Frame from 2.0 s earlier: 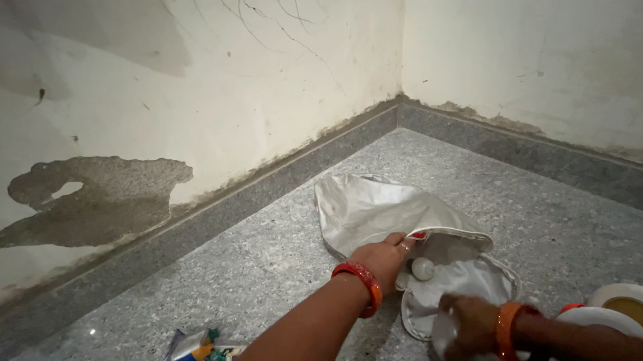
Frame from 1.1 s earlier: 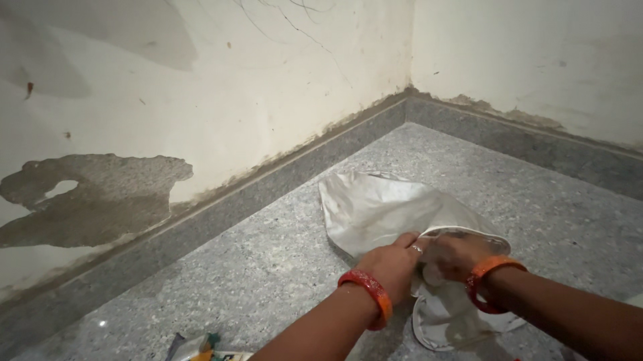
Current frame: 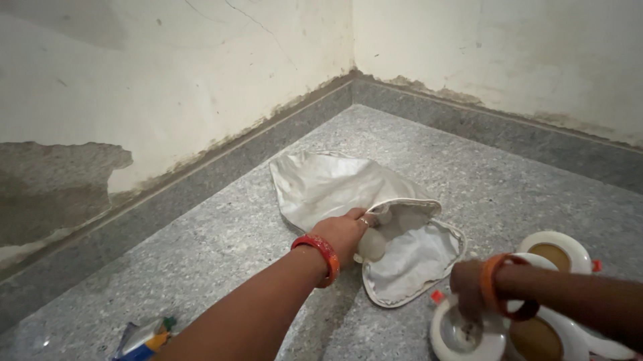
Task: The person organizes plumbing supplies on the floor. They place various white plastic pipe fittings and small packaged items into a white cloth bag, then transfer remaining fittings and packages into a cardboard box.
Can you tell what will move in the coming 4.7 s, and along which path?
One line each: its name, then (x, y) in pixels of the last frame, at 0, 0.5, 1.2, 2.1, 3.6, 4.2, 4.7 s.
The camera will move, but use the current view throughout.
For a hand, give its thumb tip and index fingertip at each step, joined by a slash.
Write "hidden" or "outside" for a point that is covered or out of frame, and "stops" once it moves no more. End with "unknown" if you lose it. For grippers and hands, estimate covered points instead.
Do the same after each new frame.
white cloth bag: (367, 216) (353, 208) (345, 199) (357, 202) (356, 155) (360, 135) (465, 194)
white downlight without lens: (467, 331) (401, 232) (376, 222) hidden hidden hidden hidden
left hand: (352, 246)/(372, 221) (356, 247)/(368, 209) (357, 232)/(364, 212) (346, 231)/(358, 207) (304, 85)/(297, 54) (285, 77)/(301, 53) (381, 194)/(394, 140)
right hand: (472, 315)/(471, 302) (409, 221)/(416, 227) (382, 214)/(388, 219) (421, 224)/(425, 220) (421, 55)/(425, 61) (428, 71)/(424, 44) (495, 163)/(474, 132)

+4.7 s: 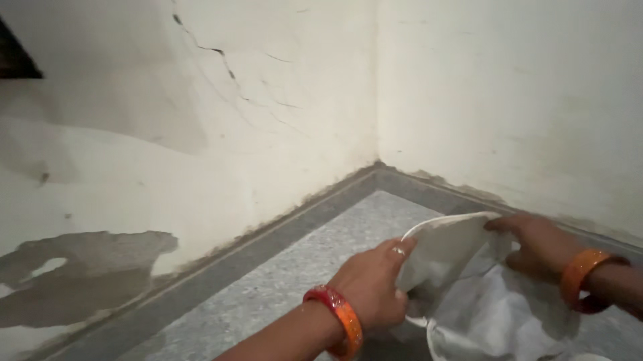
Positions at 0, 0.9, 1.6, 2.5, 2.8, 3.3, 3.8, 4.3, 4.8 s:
white cloth bag: (477, 291) (480, 359) outside outside outside outside outside outside outside
left hand: (395, 290)/(408, 238) outside/(465, 325) outside/(467, 337) outside/(459, 340) outside/(459, 356) outside/(469, 357) outside outside/(466, 354) outside/(462, 345)
right hand: (507, 257)/(485, 224) (555, 334)/(527, 287) outside outside outside outside outside/(463, 352) (454, 357)/(445, 345) (559, 331)/(545, 330)

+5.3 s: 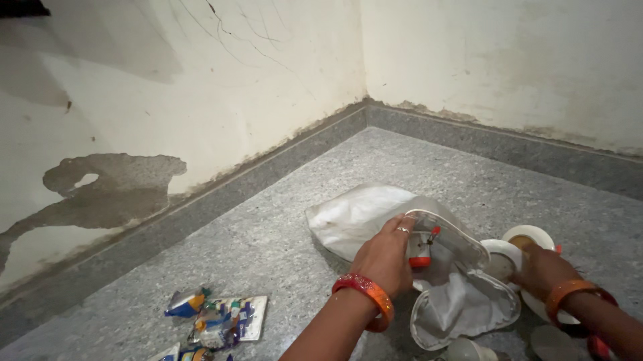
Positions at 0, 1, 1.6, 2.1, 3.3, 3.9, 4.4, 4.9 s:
white cloth bag: (417, 251) (415, 250) (397, 236) (406, 244) (418, 229) (412, 251) (413, 261) (411, 262)
white downlight with beige lens: (500, 263) (547, 225) (441, 256) (460, 242) (398, 258) stops
left hand: (398, 264)/(411, 218) (402, 269)/(416, 218) (415, 276)/(427, 223) (411, 283)/(421, 227) (378, 229)/(385, 183) (399, 244)/(402, 202) (407, 272)/(400, 210) (411, 273)/(398, 216)
right hand: (511, 277)/(523, 256) (575, 196)/(555, 207) (466, 255)/(454, 233) (495, 214)/(487, 220) (454, 258)/(457, 221) (451, 288)/(464, 278) (447, 352)/(431, 337) (444, 359)/(435, 356)

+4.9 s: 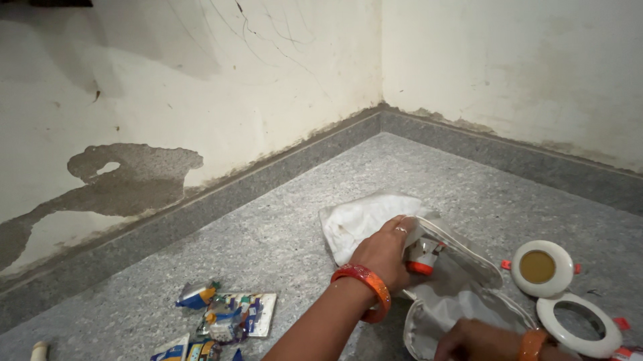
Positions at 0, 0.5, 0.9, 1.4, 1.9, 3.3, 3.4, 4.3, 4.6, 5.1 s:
white cloth bag: (422, 266) (413, 260) (411, 263) (412, 263) (412, 262) (409, 260) (409, 259) (400, 253) (405, 258) (408, 200)
cream LED bulb: hidden (435, 261) (440, 243) (450, 243) (442, 273) (442, 273) (442, 273) hidden hidden hidden
white LED bulb: hidden hidden hidden hidden hidden (463, 288) (469, 269) (423, 247) (444, 269) hidden
left hand: (423, 276)/(411, 220) (404, 278)/(409, 225) (410, 274)/(407, 220) (418, 280)/(406, 221) (408, 274)/(411, 219) (406, 279)/(409, 223) (406, 281)/(408, 225) (395, 272)/(403, 228) (399, 271)/(397, 224) (343, 178)/(348, 151)
right hand: outside (451, 263)/(444, 262) (458, 248)/(451, 247) (459, 260)/(456, 252) (481, 270)/(480, 274) (472, 268)/(453, 280) (479, 241)/(458, 263) (438, 263)/(439, 259) (453, 251)/(449, 243) (463, 226)/(470, 202)

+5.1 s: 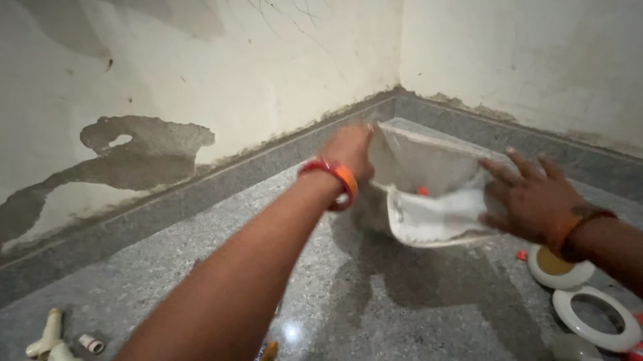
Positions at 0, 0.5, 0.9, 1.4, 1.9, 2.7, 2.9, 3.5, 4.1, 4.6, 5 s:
white cloth bag: (427, 191) (429, 267) (429, 273) (439, 274) (435, 266) (438, 265) (438, 262) (434, 266) (419, 256) (420, 260) (417, 253)
white downlight with yellow lens and orange clips: (558, 264) (558, 264) (558, 264) (558, 264) (568, 266) (566, 270) (562, 271) (527, 236) (496, 277) (457, 262) (440, 263)
left hand: (361, 165)/(368, 137) (405, 246)/(411, 203) (410, 246)/(420, 209) (419, 283)/(442, 258) (415, 306)/(459, 294) (412, 299)/(441, 282) (415, 289)/(453, 262) (415, 286)/(452, 249) (419, 278)/(446, 228) (417, 276)/(448, 225) (419, 271)/(446, 220)
right hand: (483, 219)/(491, 195) (531, 252)/(528, 224) (555, 318)/(561, 276) (570, 326)/(573, 280) (577, 308)/(583, 264) (559, 279)/(568, 272) (561, 279)/(565, 285) (553, 261)/(553, 255) (515, 259)/(500, 255) (482, 255)/(469, 251) (445, 257)/(439, 250)

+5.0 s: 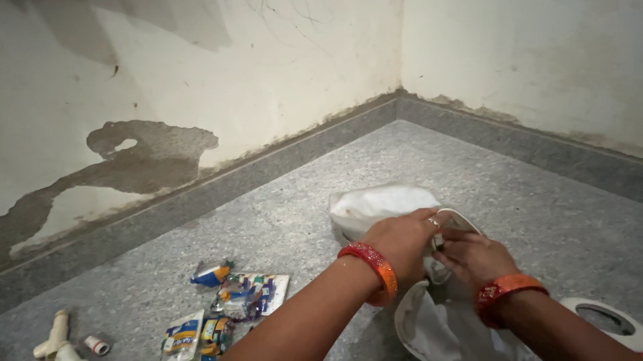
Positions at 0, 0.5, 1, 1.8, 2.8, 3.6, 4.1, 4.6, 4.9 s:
white downlight with yellow lens and orange clips: (440, 261) (433, 272) (453, 283) stops
white downlight trim ring: (603, 322) (603, 322) (603, 322) (584, 315) (523, 281) (465, 315) (445, 259) hidden hidden
left hand: (419, 269)/(446, 217) (425, 265)/(444, 213) (419, 262)/(444, 215) (413, 259)/(442, 213) (417, 258)/(442, 211) (419, 263)/(441, 211) (422, 262)/(445, 217) (414, 258)/(440, 211) (416, 256)/(442, 212)
right hand: (447, 255)/(440, 248) (447, 265)/(438, 259) (534, 239)/(531, 253) (574, 333)/(585, 331) (543, 246)/(538, 262) (471, 279)/(478, 305) (473, 269)/(462, 275) (484, 310)/(464, 299) (538, 287)/(542, 293)

